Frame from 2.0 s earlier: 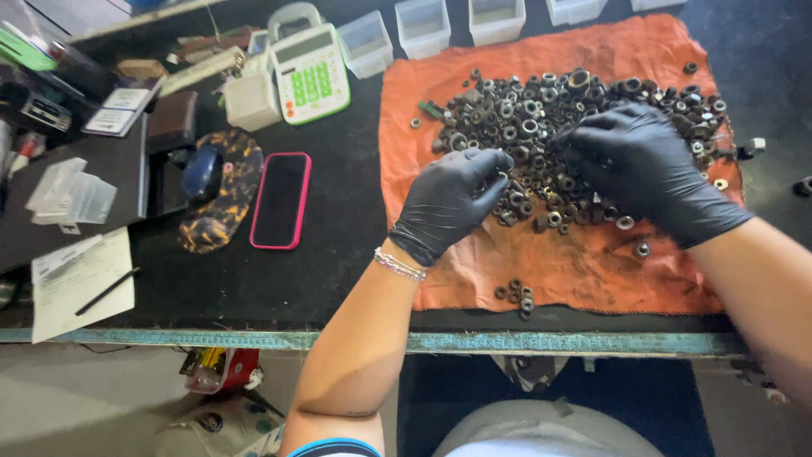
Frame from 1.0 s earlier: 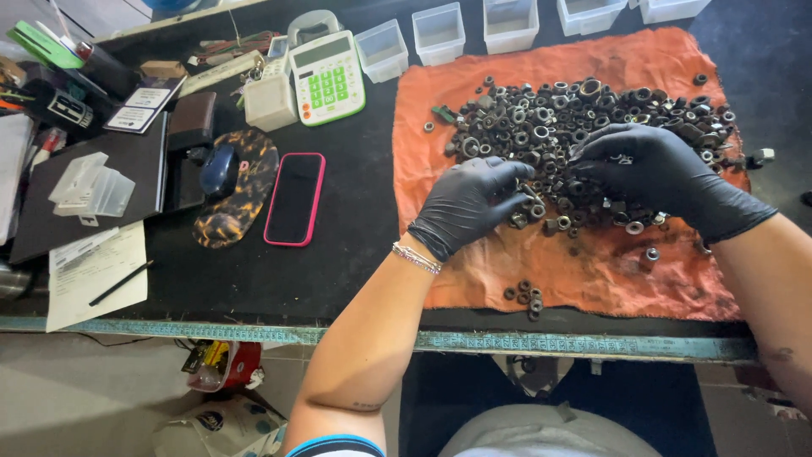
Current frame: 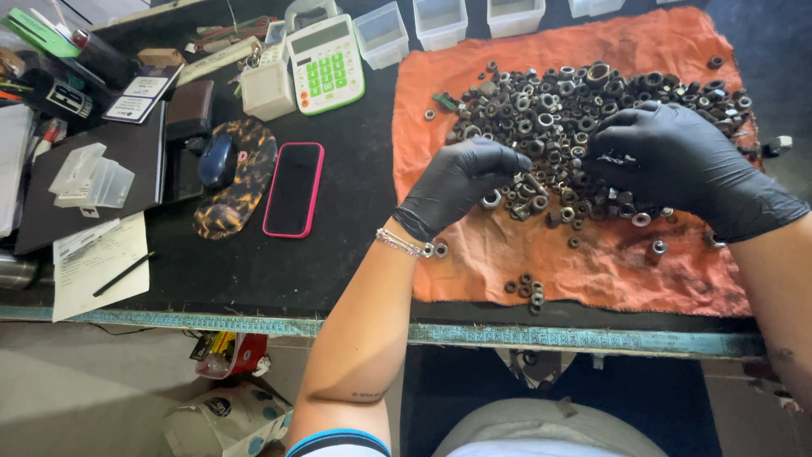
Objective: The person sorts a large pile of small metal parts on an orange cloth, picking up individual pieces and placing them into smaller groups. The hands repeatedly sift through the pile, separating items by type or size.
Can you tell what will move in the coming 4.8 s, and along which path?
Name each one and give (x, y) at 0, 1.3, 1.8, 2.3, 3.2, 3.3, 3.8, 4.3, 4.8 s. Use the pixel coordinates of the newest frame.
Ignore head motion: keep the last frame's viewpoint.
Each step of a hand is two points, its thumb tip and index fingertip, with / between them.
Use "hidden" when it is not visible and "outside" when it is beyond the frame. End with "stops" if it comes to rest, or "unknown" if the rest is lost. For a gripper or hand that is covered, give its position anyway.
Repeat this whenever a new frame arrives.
left hand: (517, 176)/(528, 165) (415, 234)/(437, 227) (439, 223)/(448, 215) (426, 248)/(443, 244) (490, 215)/(493, 214) (491, 215)/(494, 212) (490, 209)/(493, 211) (466, 199)/(484, 146) (502, 176)/(504, 164)
right hand: (590, 163)/(594, 159) (596, 167)/(598, 159) (586, 192)/(584, 181) (576, 255)/(587, 252) (585, 256)/(562, 239) (587, 257)/(570, 245) (594, 245)/(575, 236) (566, 211)/(565, 191) (560, 205)/(555, 185)

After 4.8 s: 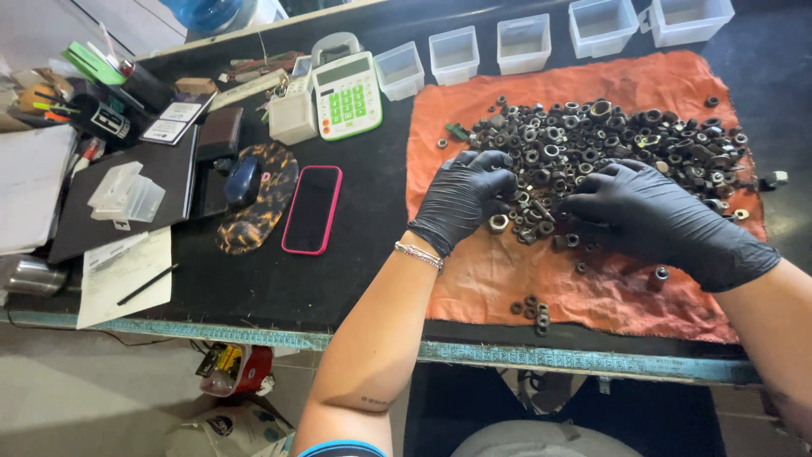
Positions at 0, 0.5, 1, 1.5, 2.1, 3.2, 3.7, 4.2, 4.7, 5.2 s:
small grey hex nut: hidden hidden hidden hidden hidden (602, 263) (658, 276) (674, 288) (652, 291) (652, 291)
left hand: (508, 201)/(510, 190) (519, 191)/(527, 185) (481, 171)/(474, 162) (508, 185)/(510, 182) (519, 284)/(537, 284) (605, 268)/(610, 259) (653, 277)/(680, 276) (665, 301)/(686, 286) (520, 171)/(527, 152) (526, 190)/(565, 169)
right hand: (564, 230)/(558, 211) (564, 224)/(565, 213) (566, 225)/(569, 214) (568, 228)/(563, 214) (565, 226)/(572, 216) (615, 165)/(608, 146) (625, 159)/(617, 149) (622, 163)/(619, 150) (638, 143)/(631, 138) (670, 139)/(638, 125)

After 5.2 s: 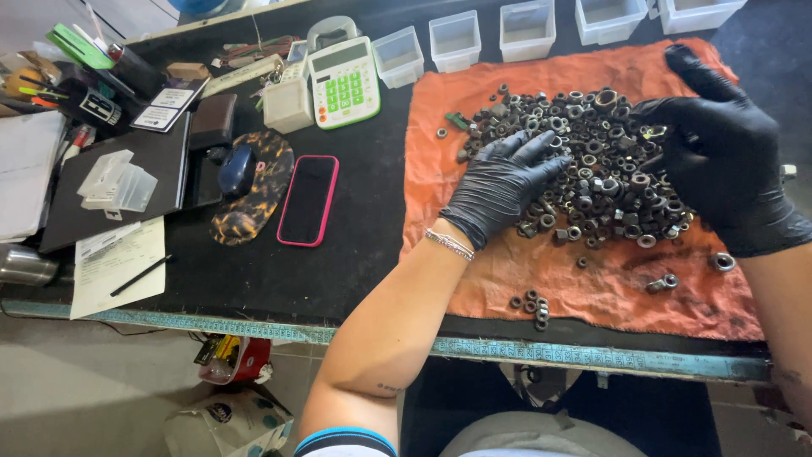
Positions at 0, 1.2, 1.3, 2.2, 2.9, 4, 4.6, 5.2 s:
dark steel hex nut: hidden hidden hidden (559, 169) (585, 165) (575, 180) (584, 169) (504, 203)
left hand: (529, 180)/(569, 158) (533, 165)/(546, 164) (537, 166)/(544, 161) (557, 183)/(567, 155) (565, 170)/(584, 160) (544, 169)/(573, 167) (563, 166)/(580, 161) (553, 178)/(562, 143)
right hand: (681, 127)/(647, 112) (697, 135)/(680, 137) (691, 127)/(674, 125) (578, 183)/(585, 167) (582, 188)/(579, 170) (581, 199)/(574, 179) (588, 183)/(578, 167) (599, 173)/(598, 134)

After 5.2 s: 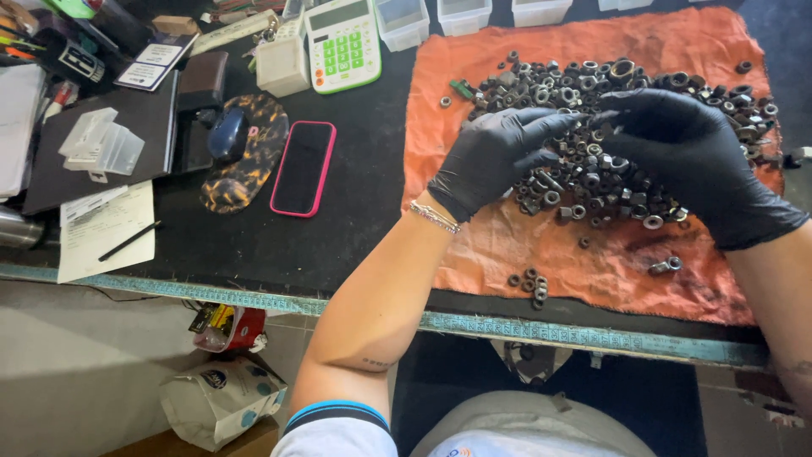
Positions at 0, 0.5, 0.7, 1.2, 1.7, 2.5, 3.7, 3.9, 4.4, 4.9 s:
brass-tinted hex nut: hidden hidden (471, 164) (471, 164) (471, 164) (471, 164) (517, 170) (416, 152) (425, 152) hidden
dark steel hex nut: (506, 180) (447, 203) (427, 212) (427, 219) stops
left hand: (559, 154)/(572, 117) (512, 171)/(513, 168) (422, 214)/(425, 204) (403, 197)/(420, 198) (462, 153)/(491, 130) (467, 185)/(475, 158) (506, 179)/(515, 162) (415, 159)/(417, 145) (419, 176)/(428, 147) (505, 136)/(508, 100)
right hand: (608, 150)/(610, 109) (601, 150)/(584, 127) (594, 149)/(584, 126) (608, 119)/(600, 118) (618, 134)/(622, 110) (609, 147)/(610, 128) (735, 230)/(735, 219) unknown

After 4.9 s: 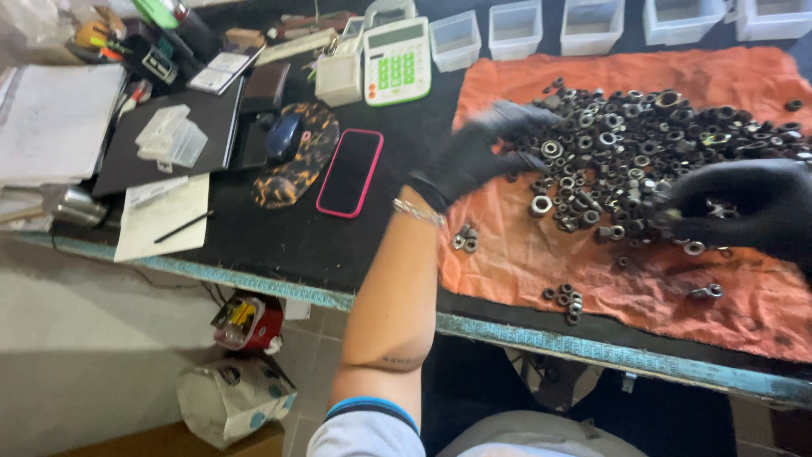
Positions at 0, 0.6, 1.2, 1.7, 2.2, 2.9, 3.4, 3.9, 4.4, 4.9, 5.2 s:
silver hex nut: hidden (538, 179) (448, 175) stops
steel flange nut: hidden hidden hidden hidden hidden hidden (550, 156) (455, 168) (463, 229) (459, 236) (457, 236)
left hand: (552, 157)/(557, 124) (537, 191)/(554, 172) (429, 183)/(454, 171) (441, 158)/(463, 153) (556, 194)/(557, 185) (562, 197)/(562, 191) (547, 167)/(563, 150) (452, 167)/(462, 167) (463, 223)/(465, 221) (444, 226)/(449, 225) (445, 228)/(456, 225)
right hand: (733, 224)/(730, 200) (640, 196)/(627, 176) (667, 175)/(654, 168) (701, 155)/(693, 147) (619, 225)/(620, 202) (623, 222)/(617, 203) (621, 227)/(612, 208) (627, 222)/(617, 202) stops

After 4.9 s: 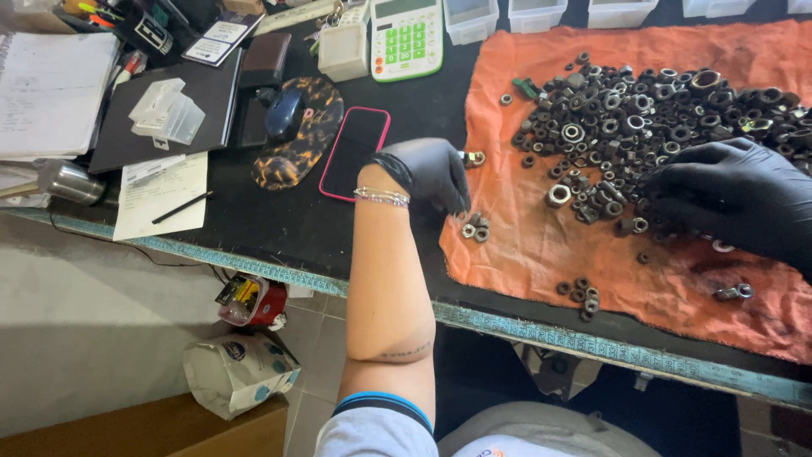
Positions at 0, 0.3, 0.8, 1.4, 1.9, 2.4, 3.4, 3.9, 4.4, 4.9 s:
left hand: (459, 208)/(464, 207) (460, 210)/(471, 207) (486, 179)/(485, 182) (611, 216)/(631, 193) (606, 179)/(625, 161) (614, 177)/(609, 186) (539, 217)/(563, 177) (569, 182)/(560, 182) (557, 193)/(587, 175) (568, 194)/(586, 173)
right hand: (655, 207)/(647, 188) (659, 209)/(650, 186) (678, 193)/(673, 178) (646, 238)/(636, 219) (692, 194)/(694, 163) (710, 188)/(708, 182) (686, 186)/(701, 184) (724, 179)/(719, 161) outside outside

